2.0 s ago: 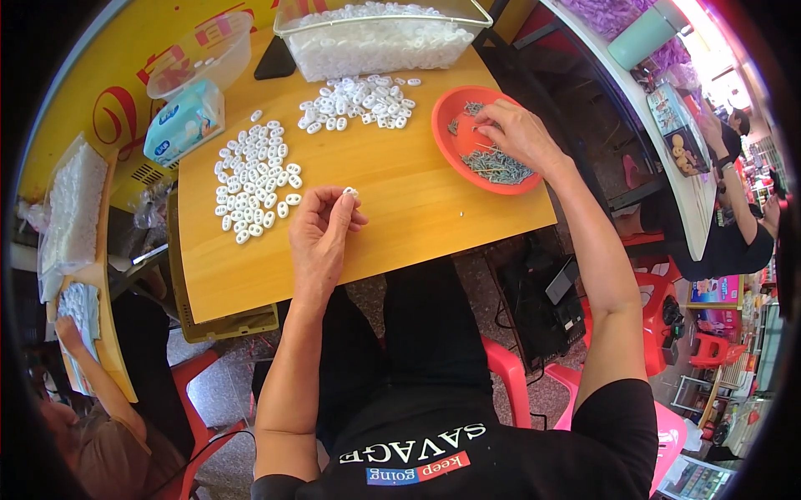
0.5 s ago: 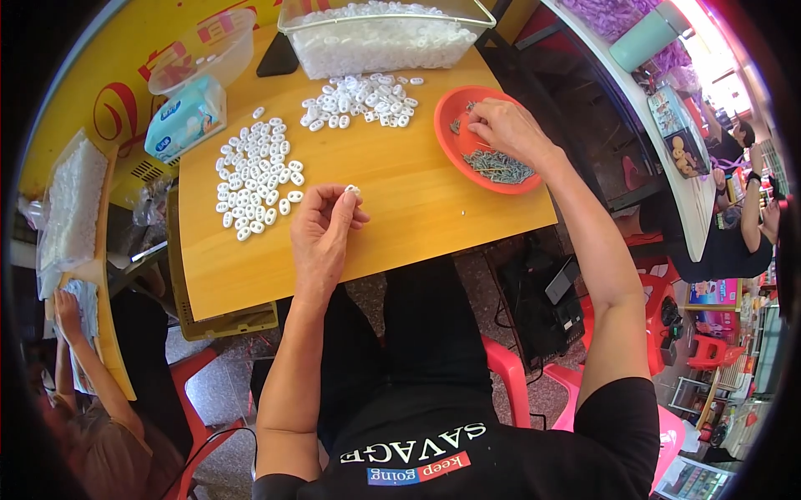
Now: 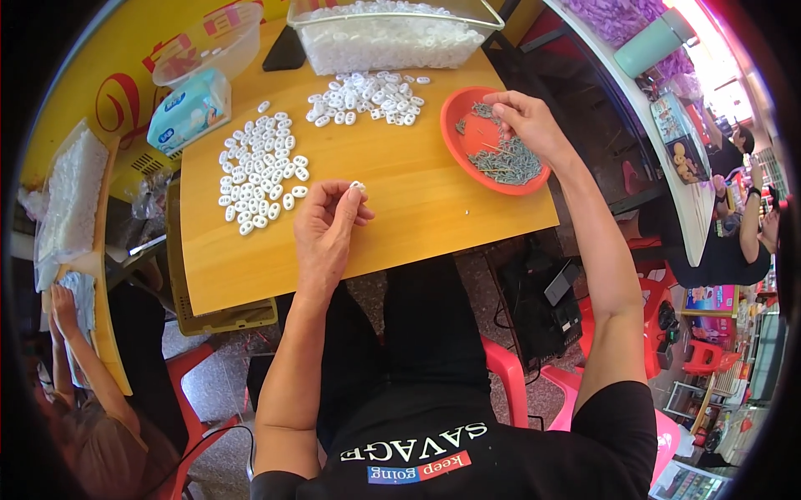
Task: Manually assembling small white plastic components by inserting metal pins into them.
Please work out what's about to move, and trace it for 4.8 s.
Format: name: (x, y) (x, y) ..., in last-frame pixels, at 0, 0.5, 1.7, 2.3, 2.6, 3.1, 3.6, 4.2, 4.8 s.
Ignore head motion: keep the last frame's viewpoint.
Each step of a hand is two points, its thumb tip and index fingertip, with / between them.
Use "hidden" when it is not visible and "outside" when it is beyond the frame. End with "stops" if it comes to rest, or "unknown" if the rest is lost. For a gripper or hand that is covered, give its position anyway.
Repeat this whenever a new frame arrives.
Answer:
left hand: (357, 190)/(358, 189) (352, 188)/(356, 188) (355, 185)/(358, 188) (352, 184)/(355, 189) (351, 182)/(354, 189) (354, 183)/(357, 186) (352, 181)/(356, 185) (353, 185)/(357, 190) (349, 176)/(353, 182)
right hand: (493, 107)/(488, 107) (375, 171)/(371, 177) (367, 170)/(367, 174) (358, 174)/(360, 180) (358, 171)/(359, 177) (368, 176)/(371, 173) (354, 172)/(367, 176) (363, 176)/(372, 171) (372, 119)/(365, 124)

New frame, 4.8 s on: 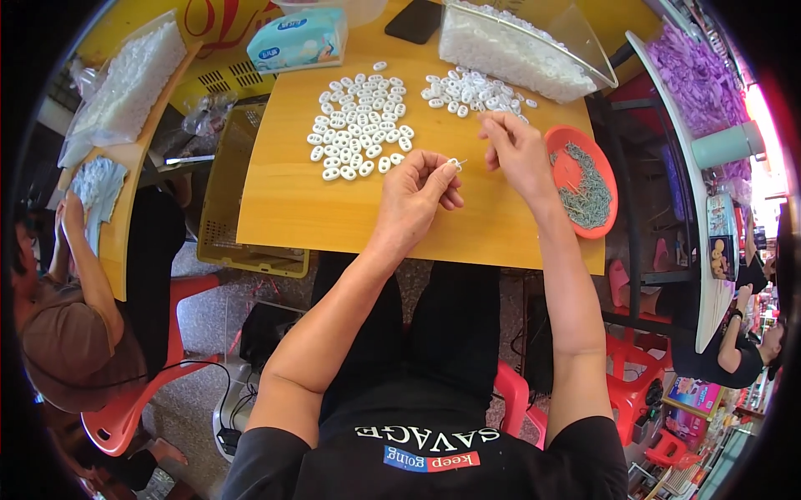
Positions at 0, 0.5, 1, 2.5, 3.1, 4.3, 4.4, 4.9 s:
white oval plastic piece: (454, 164) (456, 170) (453, 168) (454, 170) (452, 164) (463, 188) (463, 187) (289, 147)
white oval plastic piece: hidden (466, 140) (472, 158) (472, 164) (459, 162) (464, 185) (464, 185) (290, 145)
left hand: (453, 164)/(452, 171) (455, 170)/(453, 176) (451, 169)/(450, 174) (454, 172)/(453, 177) (451, 168)/(450, 175) (469, 196)/(485, 191) (470, 198)/(486, 195) (303, 151)/(303, 123)
right hand: (485, 121)/(474, 123) (474, 138)/(478, 131) (483, 161)/(481, 153) (480, 169)/(473, 156) (467, 170)/(461, 156) (479, 195)/(483, 130) (475, 193)/(483, 127) (481, 167)/(470, 138)

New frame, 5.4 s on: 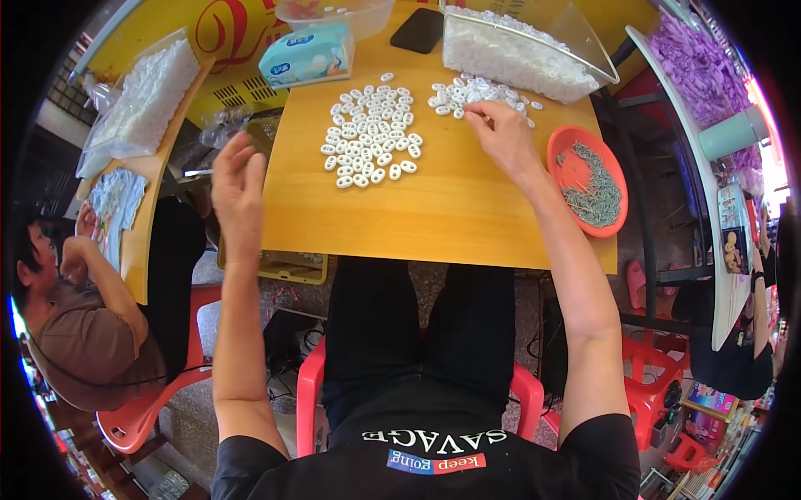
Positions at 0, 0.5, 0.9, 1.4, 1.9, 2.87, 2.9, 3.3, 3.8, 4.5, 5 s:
white oval plastic piece: (459, 112) (446, 132) stops
white oval plastic piece: hidden hidden hidden hidden (468, 127) (471, 150) (469, 151) (456, 171) (455, 178) (449, 172) (459, 172)
left hand: (258, 157)/(245, 136) (457, 178)/(462, 160) (468, 192)/(471, 180) (469, 189)/(472, 181) (469, 189)/(473, 180) (456, 179)/(460, 169) (454, 177)/(457, 166) (453, 178)/(455, 175) (454, 178)/(453, 178) (446, 174)/(447, 172) (460, 177)/(458, 177)
right hand: (470, 114)/(467, 109) (458, 141)/(452, 129) (493, 113)/(497, 111) (487, 113)/(491, 111) (477, 128)/(479, 124) (473, 153)/(476, 147) (473, 155)/(475, 150) (467, 175)/(462, 169) (577, 165)/(579, 163) (556, 152)/(552, 145) (477, 167)/(469, 165)

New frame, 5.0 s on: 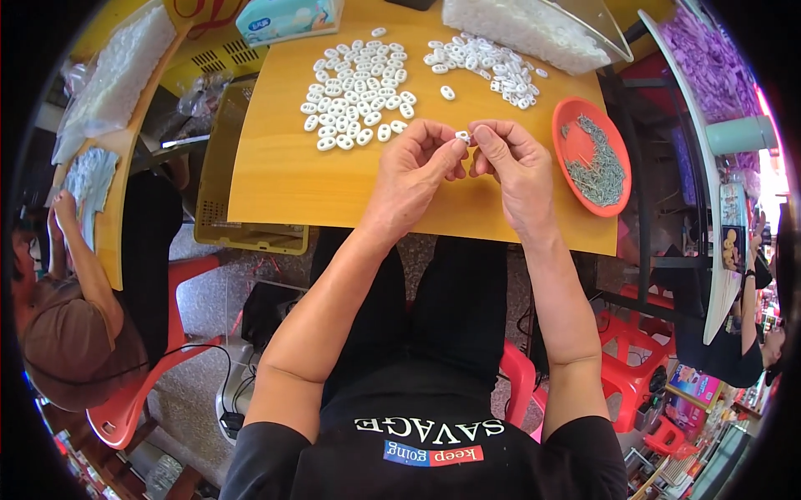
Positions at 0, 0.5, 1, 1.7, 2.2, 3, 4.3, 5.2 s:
white oval plastic piece: (447, 92) (447, 92) (447, 92) (447, 92) (447, 92) (458, 91) (457, 125) (453, 132)
left hand: (462, 141)/(460, 142) (462, 139)/(459, 141) (461, 142)/(458, 147) (461, 143)/(458, 150) (459, 139)/(454, 142) (460, 139)/(454, 143) (455, 137)/(454, 144) (459, 143)/(473, 126)
right hand: (483, 131)/(472, 129) (480, 132)/(470, 132) (469, 134)/(466, 141) (474, 137)/(476, 143) (480, 117)/(470, 121) (462, 95)/(464, 88) (470, 132)/(468, 122) (475, 138)/(473, 104)

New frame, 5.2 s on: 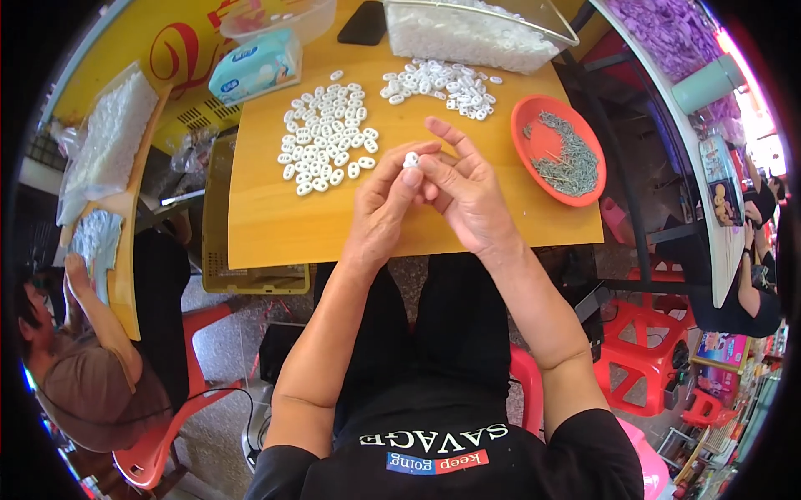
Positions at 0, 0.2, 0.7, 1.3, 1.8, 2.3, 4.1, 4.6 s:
white oval plastic piece: (412, 159) (403, 160) (390, 156) hidden hidden hidden hidden hidden
white oval plastic piece: (411, 162) (401, 163) (391, 159) hidden hidden hidden hidden hidden
white oval plastic piece: hidden hidden hidden hidden (441, 107) (431, 154) (434, 163) (433, 163)
left hand: (418, 168)/(431, 148) (403, 165)/(428, 155) (396, 161)/(401, 143) (200, 194)/(177, 177) (400, 157)/(404, 145) (430, 157)/(430, 158) (429, 164)/(430, 164) (429, 164)/(430, 165)
right hand: (431, 160)/(429, 127) (422, 165)/(427, 122) (424, 163)/(412, 140) (448, 91)/(451, 90) (451, 104)/(456, 105) (443, 157)/(442, 163) (557, 138)/(554, 131) (569, 143)/(567, 140)

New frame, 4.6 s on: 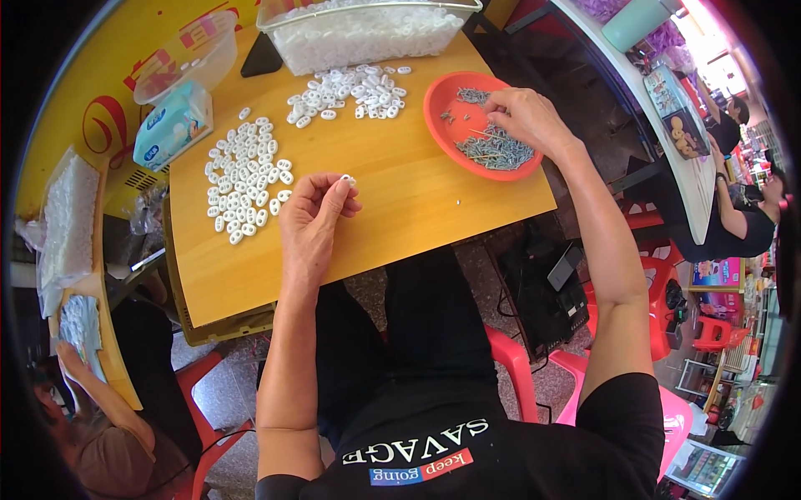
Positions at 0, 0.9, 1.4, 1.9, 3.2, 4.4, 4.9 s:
right hand: (497, 114)/(494, 111) (478, 116)/(482, 112) (380, 150)/(371, 144) (360, 160)/(360, 165) (348, 168)/(354, 174) (345, 171)/(360, 175) (333, 105)/(340, 102)

